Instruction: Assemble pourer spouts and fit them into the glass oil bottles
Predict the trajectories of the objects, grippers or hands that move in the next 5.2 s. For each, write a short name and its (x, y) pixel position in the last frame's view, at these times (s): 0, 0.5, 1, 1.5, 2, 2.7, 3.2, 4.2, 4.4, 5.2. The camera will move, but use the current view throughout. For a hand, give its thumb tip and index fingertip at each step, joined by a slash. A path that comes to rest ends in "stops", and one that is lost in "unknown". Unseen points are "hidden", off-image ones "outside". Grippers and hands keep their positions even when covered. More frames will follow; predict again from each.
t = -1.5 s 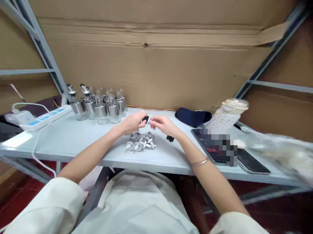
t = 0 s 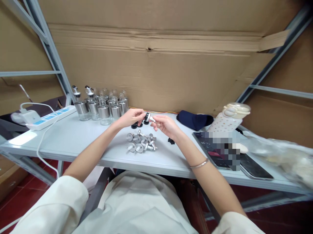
silver pourer spout: (151, 118) (148, 117) (156, 117) (157, 117) (151, 132) (148, 132) (148, 132) (148, 132) (148, 132) hidden
black ribbed stopper: (146, 116) (144, 115) (129, 124) (128, 123) (131, 121) hidden hidden hidden hidden hidden
glass oil bottle with steel sleeve: (93, 109) (93, 109) (93, 109) (93, 109) (93, 109) (93, 109) (93, 109) (95, 109) (93, 112) (111, 164)
silver pourer spout: (89, 91) (89, 91) (89, 91) (89, 91) (89, 91) (89, 91) (89, 91) (89, 93) (89, 95) (108, 138)
black ribbed stopper: (90, 94) (90, 94) (90, 94) (90, 94) (90, 94) (90, 94) hidden hidden hidden (110, 146)
black spout lever: (87, 86) (87, 86) (87, 86) (87, 86) (87, 86) (87, 86) (87, 86) (87, 88) (86, 90) (107, 131)
left hand: (148, 114)/(143, 120) (139, 110)/(135, 116) (130, 124)/(125, 124) (127, 126)/(128, 126) (132, 126)/(135, 121) (137, 117)/(138, 114) (108, 98)/(99, 94) (94, 94)/(89, 92) (93, 96)/(91, 95) (108, 140)/(119, 138)
right hand: (151, 117)/(151, 122) (150, 118)/(150, 121) (158, 117)/(156, 117) (158, 117)/(156, 118) (153, 132)/(153, 134) (153, 131)/(149, 132) (154, 124)/(151, 126) (154, 123)/(151, 123) (155, 122)/(152, 122) (136, 134)/(131, 125)

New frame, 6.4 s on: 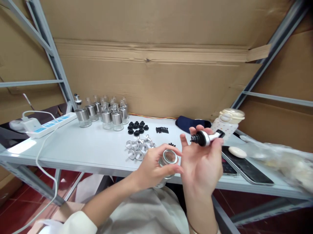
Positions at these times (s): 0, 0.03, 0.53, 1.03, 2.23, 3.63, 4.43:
glass oil bottle with steel sleeve: (165, 169) (165, 169) (101, 123) hidden (96, 116) stops
silver pourer spout: (209, 138) (209, 138) (186, 145) (173, 144) (160, 149) (160, 155) (164, 151)
black ribbed stopper: (199, 138) (199, 139) (180, 145) (168, 146) (154, 151) (154, 158) (159, 154)
black spout lever: (220, 133) (220, 134) (194, 138) (179, 140) (165, 143) (164, 147) (176, 117)
left hand: (184, 171)/(179, 158) (184, 171)/(179, 159) (101, 98)/(97, 101) unknown
right hand: (218, 138)/(201, 131) (220, 139)/(203, 132) (191, 143)/(185, 142) (176, 142)/(171, 141) (162, 149)/(163, 141) (167, 154)/(159, 142) (180, 116)/(176, 118)

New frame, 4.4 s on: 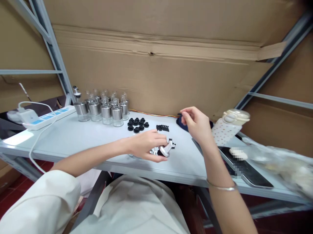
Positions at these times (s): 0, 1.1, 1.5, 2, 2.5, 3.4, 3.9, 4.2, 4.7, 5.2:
silver pourer spout: (166, 150) (155, 139) stops
black ribbed stopper: (160, 152) (151, 142) stops
black spout lever: (180, 115) (177, 131) (175, 128) (169, 128) (168, 128) hidden hidden hidden hidden hidden
small black spout cap: (171, 140) (158, 132) stops
left hand: (166, 157)/(159, 151) (157, 146)/(150, 142) stops
right hand: (183, 114)/(179, 116) (181, 135)/(179, 132) (177, 131)/(176, 129) (172, 131)/(169, 130) (171, 129)/(166, 129) (164, 129)/(159, 130) (163, 130)/(155, 129) (166, 129)/(158, 130) (164, 130)/(170, 127) (163, 132)/(163, 127)

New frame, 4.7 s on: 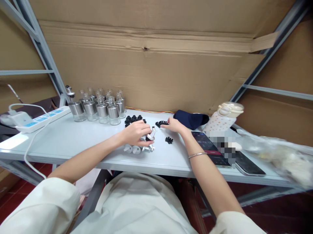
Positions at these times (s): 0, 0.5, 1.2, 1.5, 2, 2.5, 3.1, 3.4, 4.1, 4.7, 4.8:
small black spout cap: (154, 127) (154, 127) (154, 128) (154, 129) (160, 126) (167, 128) (167, 132) (168, 133) (167, 137) stops
right hand: (162, 126)/(167, 123) (161, 128)/(160, 123) (154, 125)/(154, 130) (151, 130)/(158, 134) (161, 126)/(161, 128) (169, 129)/(168, 129) (166, 133)/(168, 133) (169, 134)/(169, 134) (172, 139)/(168, 138) stops

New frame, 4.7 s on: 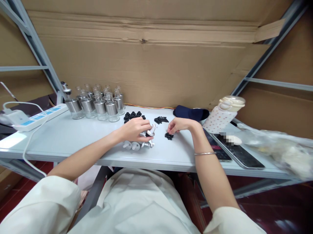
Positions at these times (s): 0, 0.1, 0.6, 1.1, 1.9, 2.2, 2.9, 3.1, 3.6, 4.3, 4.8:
silver pourer spout: (152, 131) (152, 131) (152, 132) (151, 132) (151, 132) (152, 132) (151, 132) (153, 125) (154, 123) (145, 108) (150, 108)
black ribbed stopper: (148, 135) (148, 135) (148, 135) (147, 135) (147, 135) (148, 135) (148, 135) (150, 126) (150, 123) (141, 109) (138, 101)
left hand: (153, 138)/(147, 133) (153, 137)/(148, 133) (153, 137)/(148, 133) (153, 137)/(147, 133) (153, 138)/(147, 133) (153, 138)/(147, 133) (153, 142)/(147, 131) (153, 131)/(149, 124) (151, 126)/(149, 122) (143, 103)/(138, 112) (137, 102)/(135, 104)
right hand: (171, 134)/(169, 134) (171, 134)/(169, 134) (169, 134)/(170, 132) (174, 135)/(169, 133) (172, 135)/(167, 134) (168, 132)/(163, 134) (150, 126)/(154, 130) (153, 125)/(154, 128) (154, 123)/(157, 127) (147, 111)/(147, 113) (153, 105)/(156, 112)

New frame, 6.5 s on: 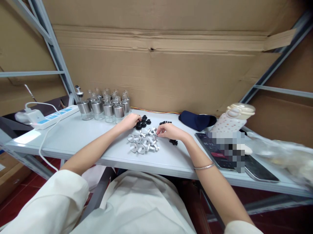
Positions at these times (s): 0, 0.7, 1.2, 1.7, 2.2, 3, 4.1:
assembled silver and black pourer: (79, 92) (79, 92) (79, 92) (78, 91) (80, 92) (80, 91) (161, 125)
left hand: (137, 120)/(141, 122) (136, 121)/(140, 124) (135, 109)/(137, 108) (79, 93)/(75, 90) (83, 92)/(82, 93) (84, 91)/(80, 90) (158, 126)/(159, 119)
right hand: (159, 135)/(158, 136) (158, 132)/(154, 130) (158, 132)/(153, 128) (158, 128)/(153, 126) (158, 126)/(154, 126) (158, 121)/(154, 120) unknown

